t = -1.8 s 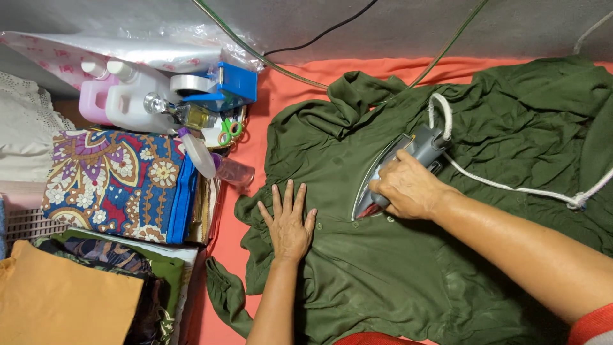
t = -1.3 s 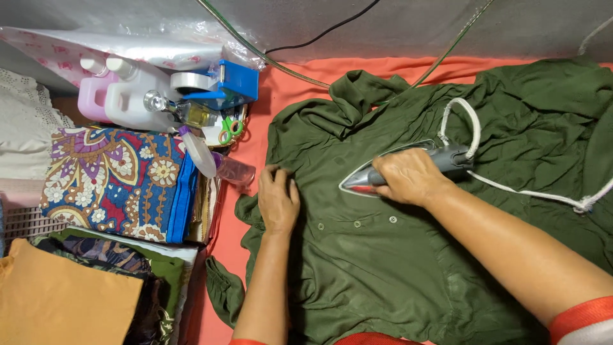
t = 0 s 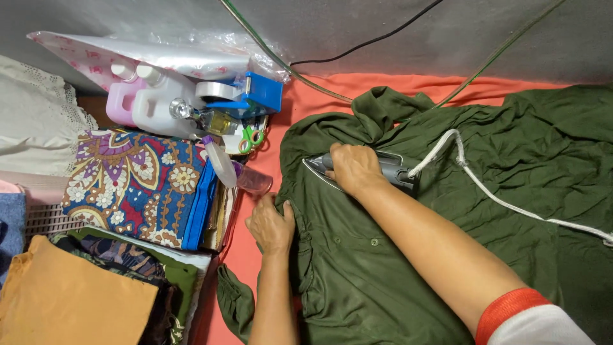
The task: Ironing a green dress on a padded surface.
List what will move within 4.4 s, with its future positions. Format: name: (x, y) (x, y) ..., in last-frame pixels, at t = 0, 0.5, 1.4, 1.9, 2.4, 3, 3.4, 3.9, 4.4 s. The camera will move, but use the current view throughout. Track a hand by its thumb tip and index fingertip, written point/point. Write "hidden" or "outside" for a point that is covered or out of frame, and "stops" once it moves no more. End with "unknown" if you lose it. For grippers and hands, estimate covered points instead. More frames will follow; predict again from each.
grey clothes iron: (358, 171) (338, 169) (342, 192) (370, 216) (393, 190) (370, 216) (364, 199) (399, 185) (393, 191)
green dress: (441, 225) (430, 222) (429, 225) (439, 233) (446, 233) (449, 239) (453, 234) (451, 235) (451, 225)
left hand: (283, 204)/(271, 195) (272, 205)/(266, 204) (277, 230)/(256, 226) (267, 235)/(251, 226) (286, 236)/(250, 217) (280, 238)/(272, 228) (295, 231)/(292, 218) (317, 231)/(294, 206) (336, 129)/(321, 105)
right hand: (327, 176)/(341, 160) (307, 173)/(318, 157) (318, 208)/(323, 191) (348, 233)/(350, 214) (360, 199)/(375, 182) (347, 230)/(348, 210) (336, 203)/(349, 188) (370, 177)/(391, 165) (362, 188)/(382, 175)

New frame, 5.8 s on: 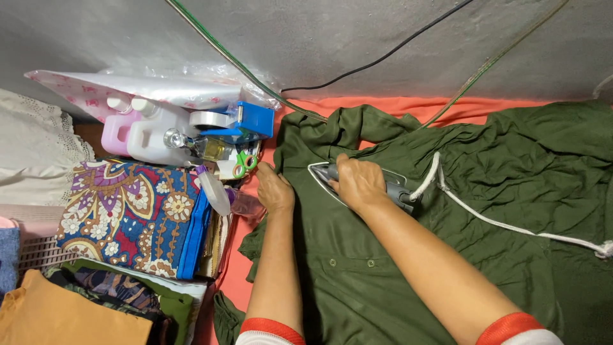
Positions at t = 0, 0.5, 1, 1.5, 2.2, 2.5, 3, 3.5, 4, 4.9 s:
grey clothes iron: (360, 184) (338, 180) (325, 179) (320, 187) (318, 210) (330, 196) (319, 191) (314, 202) (317, 216) (395, 188)
green dress: (441, 240) (424, 239) (424, 239) (424, 239) (424, 239) (424, 244) (425, 243) (420, 245) (419, 249) (440, 250)
pink spray bottle with white head: (230, 199) (230, 199) (231, 205) (215, 285) (208, 281) stops
left hand: (280, 173)/(269, 168) (262, 211)/(238, 209) (253, 211)/(217, 198) (241, 274)/(201, 277) (260, 302)/(244, 300) (268, 230)/(262, 222) (255, 221)/(250, 225) (260, 231)/(254, 227) (260, 235)/(254, 230) (304, 224)/(279, 204)
right hand: (331, 185)/(345, 171) (309, 184)/(319, 167) (297, 188)/(307, 172) (293, 195)/(302, 177) (294, 218)/(300, 200) (304, 201)/(316, 184) (296, 200)/(304, 182) (292, 214)/(296, 198) (295, 226)/(299, 210) (366, 185)/(386, 171)

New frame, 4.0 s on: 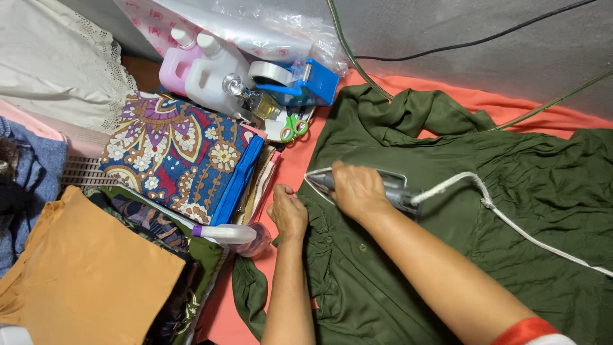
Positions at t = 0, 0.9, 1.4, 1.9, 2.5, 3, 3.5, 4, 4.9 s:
grey clothes iron: (360, 188) (449, 177) (464, 196) (496, 190) (493, 158) (476, 156) (464, 140) (452, 151) (398, 163)
green dress: (450, 244) (484, 248) (503, 243) (504, 235) (497, 229) (505, 230) (514, 227) (496, 230) (482, 231)
left hand: (292, 195)/(288, 189) (341, 194)/(320, 168) (428, 140)/(442, 130) (464, 119)/(479, 115) (415, 103)/(408, 103) (386, 99)/(383, 88) (384, 100)/(403, 87) (340, 137)/(327, 133) (317, 151)/(312, 153)
right hand: (335, 193)/(343, 178) (418, 167)/(443, 157) (438, 178)/(468, 166) (478, 167)/(506, 159) (473, 140)/(499, 128) (456, 134)/(479, 117) (437, 123)/(458, 106) (431, 131)/(451, 114) (371, 157)/(381, 138)

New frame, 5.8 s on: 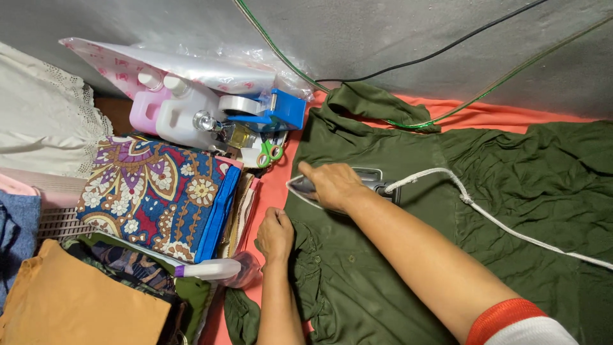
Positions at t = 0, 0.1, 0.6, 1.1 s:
grey clothes iron: (341, 188) (340, 197) (333, 198) (334, 189)
left hand: (282, 212)/(280, 215) (282, 212)/(279, 214) (279, 226)/(268, 222) (281, 228)/(271, 220)
right hand: (310, 193)/(310, 171) (309, 204)/(307, 183) (303, 213)/(296, 190) (307, 197)/(308, 176)

